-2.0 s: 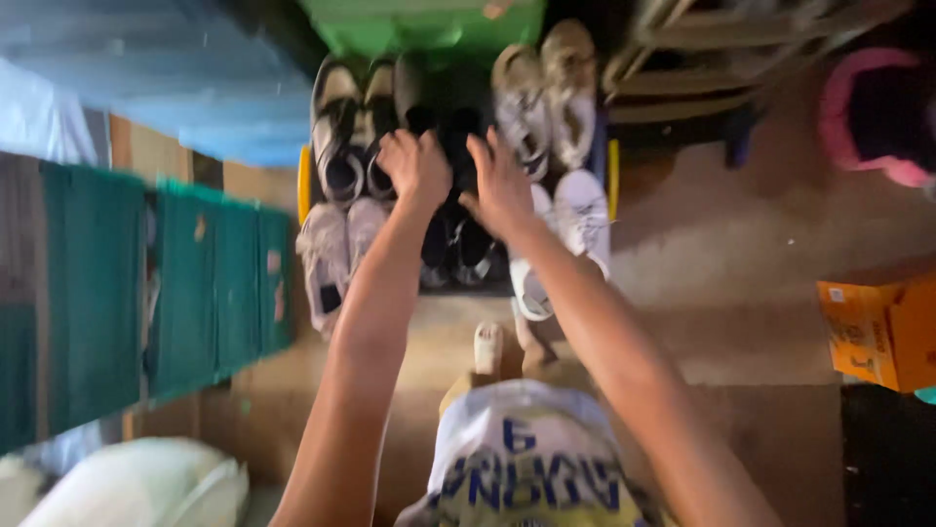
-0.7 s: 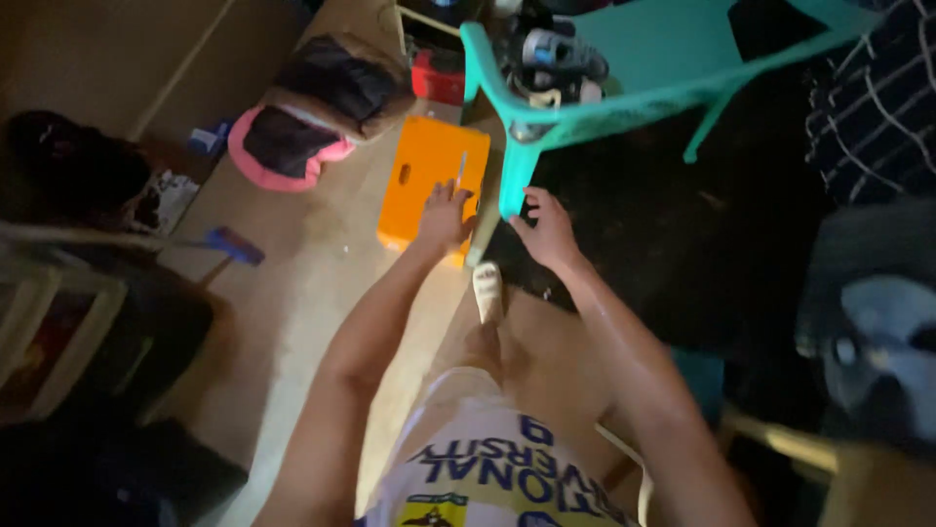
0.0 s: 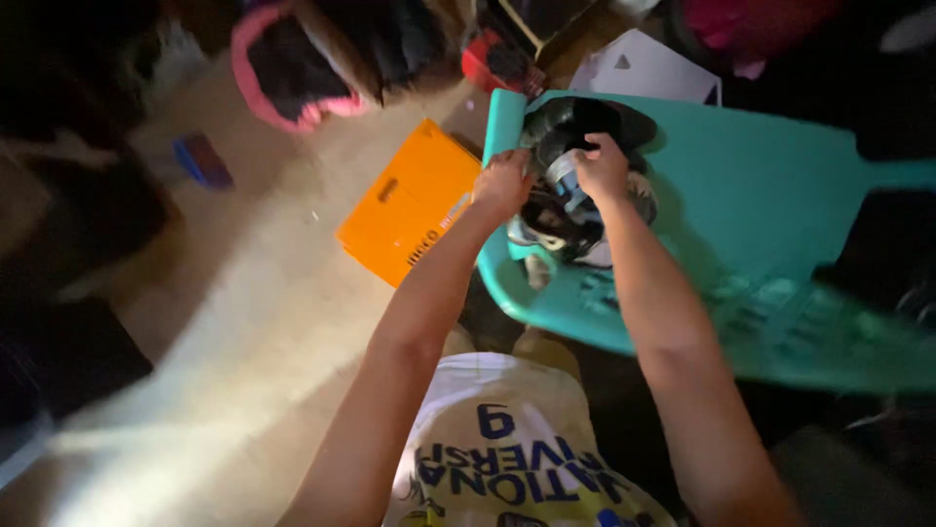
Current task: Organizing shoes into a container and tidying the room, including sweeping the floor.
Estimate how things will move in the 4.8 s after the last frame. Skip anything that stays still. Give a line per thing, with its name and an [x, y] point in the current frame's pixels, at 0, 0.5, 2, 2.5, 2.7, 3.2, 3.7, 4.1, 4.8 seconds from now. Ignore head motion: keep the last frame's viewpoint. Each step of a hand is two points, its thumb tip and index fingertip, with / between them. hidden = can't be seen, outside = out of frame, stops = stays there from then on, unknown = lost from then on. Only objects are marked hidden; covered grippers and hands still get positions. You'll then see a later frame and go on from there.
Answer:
black slip-on shoe: [573, 135] [598, 143] outside outside outside outside outside outside hidden
black slip-on shoe: [607, 120] [604, 120] outside outside outside outside outside outside hidden
left hand: [532, 180]/[524, 156] [562, 161]/[540, 143] outside outside outside outside outside outside [270, 395]/[249, 365]
right hand: [573, 152]/[590, 136] [552, 157]/[556, 137] outside outside outside outside outside outside [284, 435]/[301, 428]

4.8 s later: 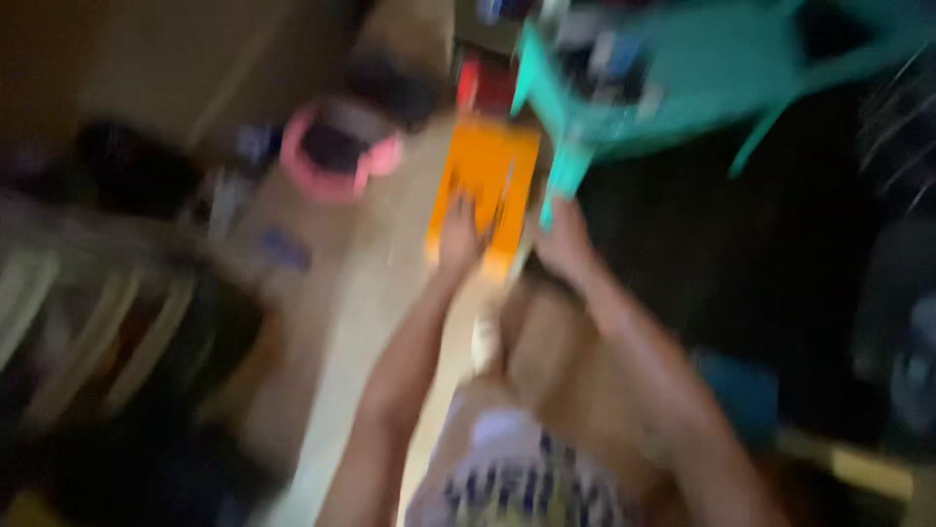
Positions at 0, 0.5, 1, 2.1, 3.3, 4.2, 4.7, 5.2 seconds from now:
navy blue sneaker: hidden hidden hidden [612, 71] [544, 32] outside outside outside
navy blue sneaker: hidden hidden hidden [581, 104] [577, 100] outside outside outside
light blue sneaker: [622, 56] [622, 56] [620, 56] [678, 97] stops
left hand: [492, 217]/[472, 188] [562, 117]/[556, 102] [580, 119]/[576, 118] [596, 140]/[583, 135] [576, 168]/[571, 151] outside outside outside
right hand: [528, 206]/[548, 166] [614, 105]/[620, 90] [625, 58]/[635, 63] [627, 98]/[630, 90] [537, 109]/[503, 83] outside outside outside

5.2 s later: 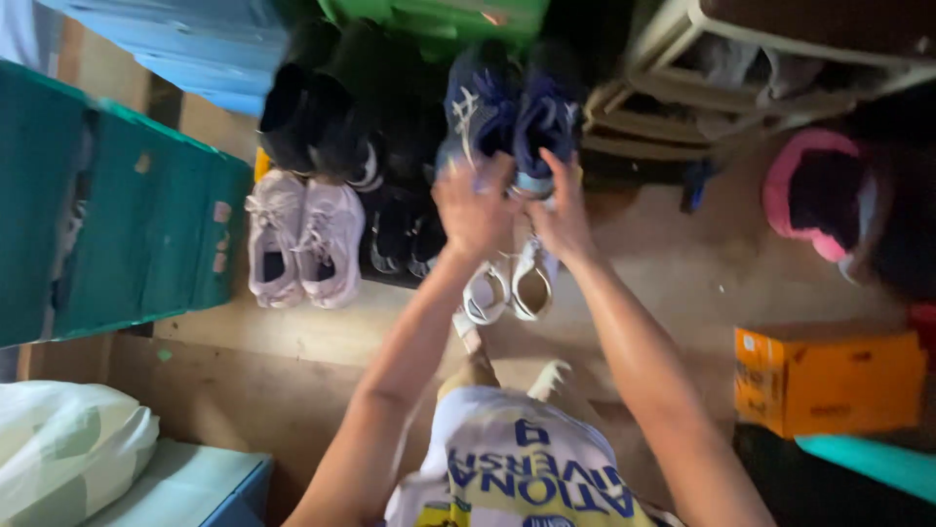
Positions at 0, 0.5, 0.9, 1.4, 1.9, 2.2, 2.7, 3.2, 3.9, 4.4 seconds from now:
navy blue sneaker: [480, 110] [487, 119] [476, 150] stops
navy blue sneaker: [546, 114] [537, 125] [524, 146] stops
black lace-up sneaker: outside outside outside outside outside outside outside outside outside [691, 513]
black lace-up sneaker: outside outside outside outside outside outside outside outside outside [763, 507]
left hand: [523, 188]/[503, 158] [488, 158]/[455, 141] [835, 379]/[860, 346] outside outside outside outside outside outside outside
right hand: [529, 201]/[546, 149] [529, 195]/[567, 137] [769, 372]/[832, 354] outside outside outside outside outside outside [731, 504]/[750, 482]

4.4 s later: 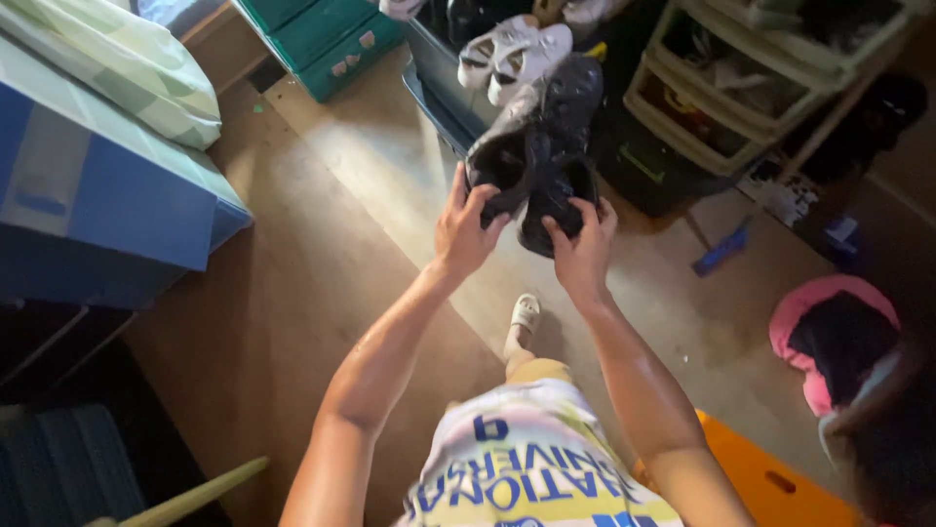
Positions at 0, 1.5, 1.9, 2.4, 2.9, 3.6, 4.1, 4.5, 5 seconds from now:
black lace-up sneaker: [512, 146] outside outside stops
black lace-up sneaker: [565, 161] outside outside stops
left hand: [505, 217]/[493, 189] outside outside [614, 178]/[628, 160] outside outside outside outside outside
right hand: [548, 221]/[574, 200] outside outside [595, 183]/[643, 171] outside outside outside outside outside

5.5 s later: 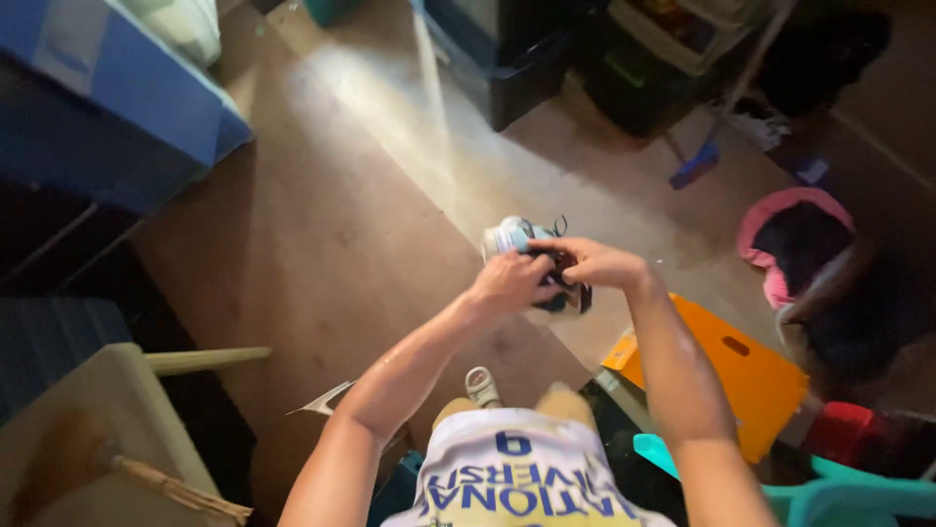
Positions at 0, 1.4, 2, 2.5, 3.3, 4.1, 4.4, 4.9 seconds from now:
light blue sneaker: [519, 246] outside outside outside outside hidden hidden hidden
black and white Nike sneaker: [563, 285] outside outside outside outside hidden hidden hidden
left hand: [554, 295]/[540, 275] outside outside outside outside outside [557, 88]/[581, 79] [648, 230]/[661, 219]
right hand: [568, 276]/[532, 250] outside outside outside outside [460, 13]/[479, 30] [526, 145]/[542, 171] [636, 292]/[626, 323]

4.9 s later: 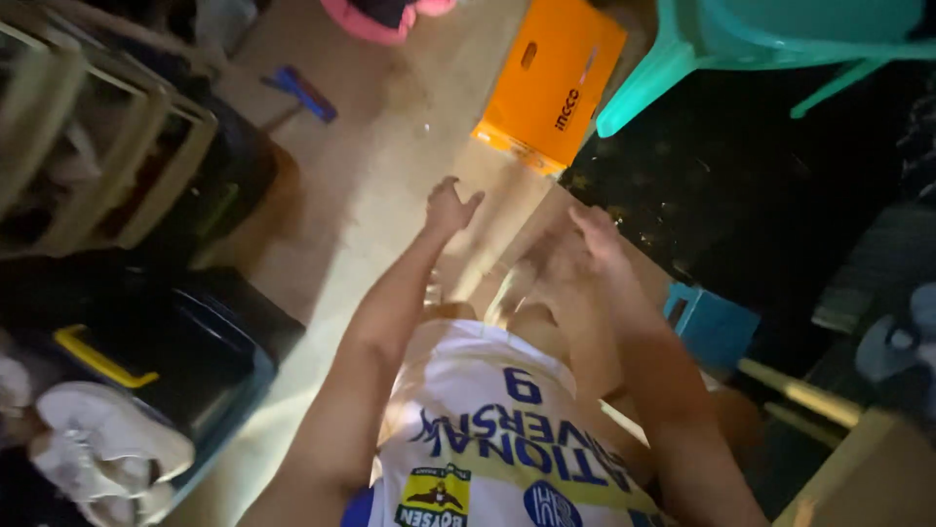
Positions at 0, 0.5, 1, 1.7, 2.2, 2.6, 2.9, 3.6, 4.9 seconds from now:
orange INGCO cardboard box: [550, 81] [550, 81] [562, 89] [493, 175] [373, 389] [344, 443] [353, 437] [287, 456] [186, 384]
left hand: [484, 202]/[457, 183] [527, 145]/[493, 139] [511, 125]/[472, 117] [492, 236]/[454, 257] [389, 469]/[382, 483] [344, 524]/outside [354, 513]/[357, 521] [294, 521]/outside [220, 417]/[200, 445]
right hand: [574, 216]/[587, 213] [589, 137]/[599, 137] [568, 145]/[575, 149] [554, 191]/[552, 185] [426, 360]/[408, 349] [375, 414]/[361, 409] [370, 400]/[360, 394] [324, 425]/[314, 412] [238, 371]/[230, 358]

